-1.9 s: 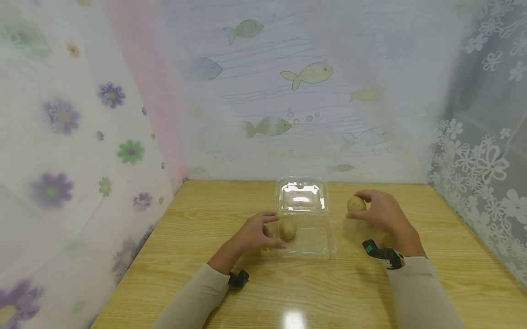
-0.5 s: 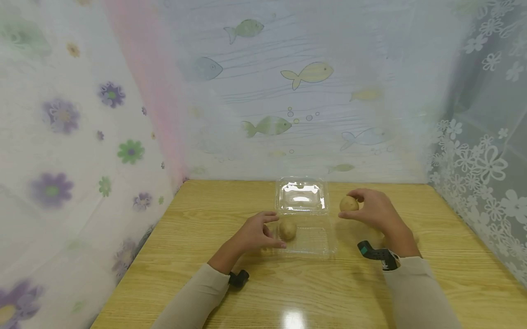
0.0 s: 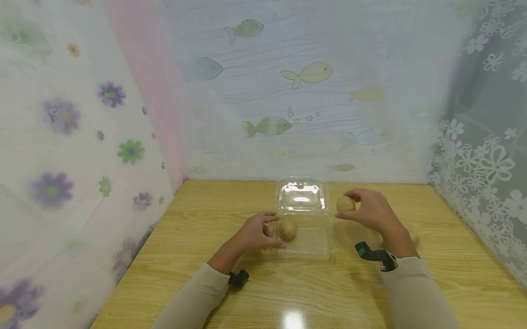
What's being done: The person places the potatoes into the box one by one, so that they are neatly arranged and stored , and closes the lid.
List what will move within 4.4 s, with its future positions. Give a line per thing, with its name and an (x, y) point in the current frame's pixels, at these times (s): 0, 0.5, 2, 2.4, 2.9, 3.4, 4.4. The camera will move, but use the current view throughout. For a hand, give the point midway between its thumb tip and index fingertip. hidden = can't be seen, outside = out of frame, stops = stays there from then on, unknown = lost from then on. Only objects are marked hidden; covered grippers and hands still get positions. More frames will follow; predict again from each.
small yellow potato: (346, 206) (342, 206) (332, 209) (329, 210) (325, 211) (321, 213) (315, 217)
right hand: (337, 206) (333, 205) (323, 208) (320, 210) (317, 212) (313, 215) (308, 218)

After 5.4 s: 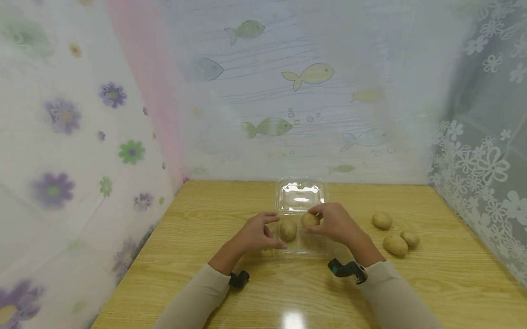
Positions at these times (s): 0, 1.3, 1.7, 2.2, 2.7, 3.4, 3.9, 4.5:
small yellow potato: (310, 221) (306, 227) stops
right hand: (303, 223) (300, 228) (300, 228) (300, 230) (301, 231) stops

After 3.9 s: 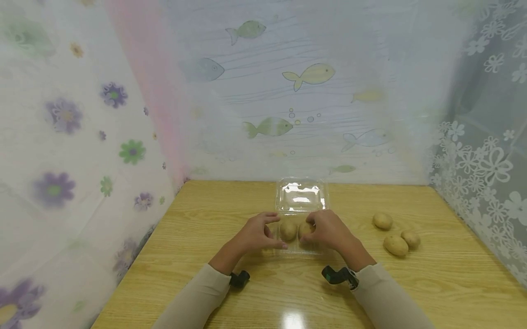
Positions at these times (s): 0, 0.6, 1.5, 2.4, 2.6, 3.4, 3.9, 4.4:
right hand: (302, 236) (301, 235) (301, 235) (302, 229) (304, 224) (322, 213) (332, 210) (342, 208)

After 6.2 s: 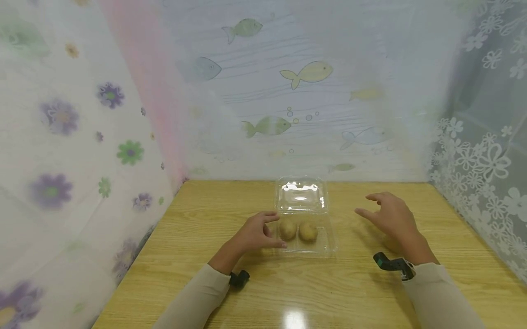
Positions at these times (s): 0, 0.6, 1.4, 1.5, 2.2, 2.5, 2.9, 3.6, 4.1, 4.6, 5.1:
right hand: (357, 204) (360, 205) (365, 206) (365, 206) (369, 208) (371, 209) (372, 210) (373, 212) stops

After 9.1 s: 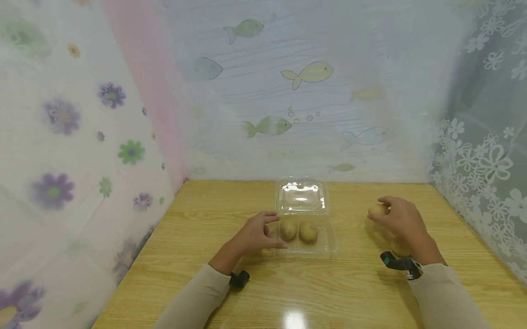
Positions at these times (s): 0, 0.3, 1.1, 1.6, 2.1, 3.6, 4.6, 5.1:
small yellow potato: (378, 213) (377, 212) (375, 210) (373, 209) (371, 208) (365, 206) (361, 207) (358, 207)
right hand: (369, 207) (368, 206) (366, 205) (365, 204) (363, 203) (357, 203) (353, 203) (350, 203)

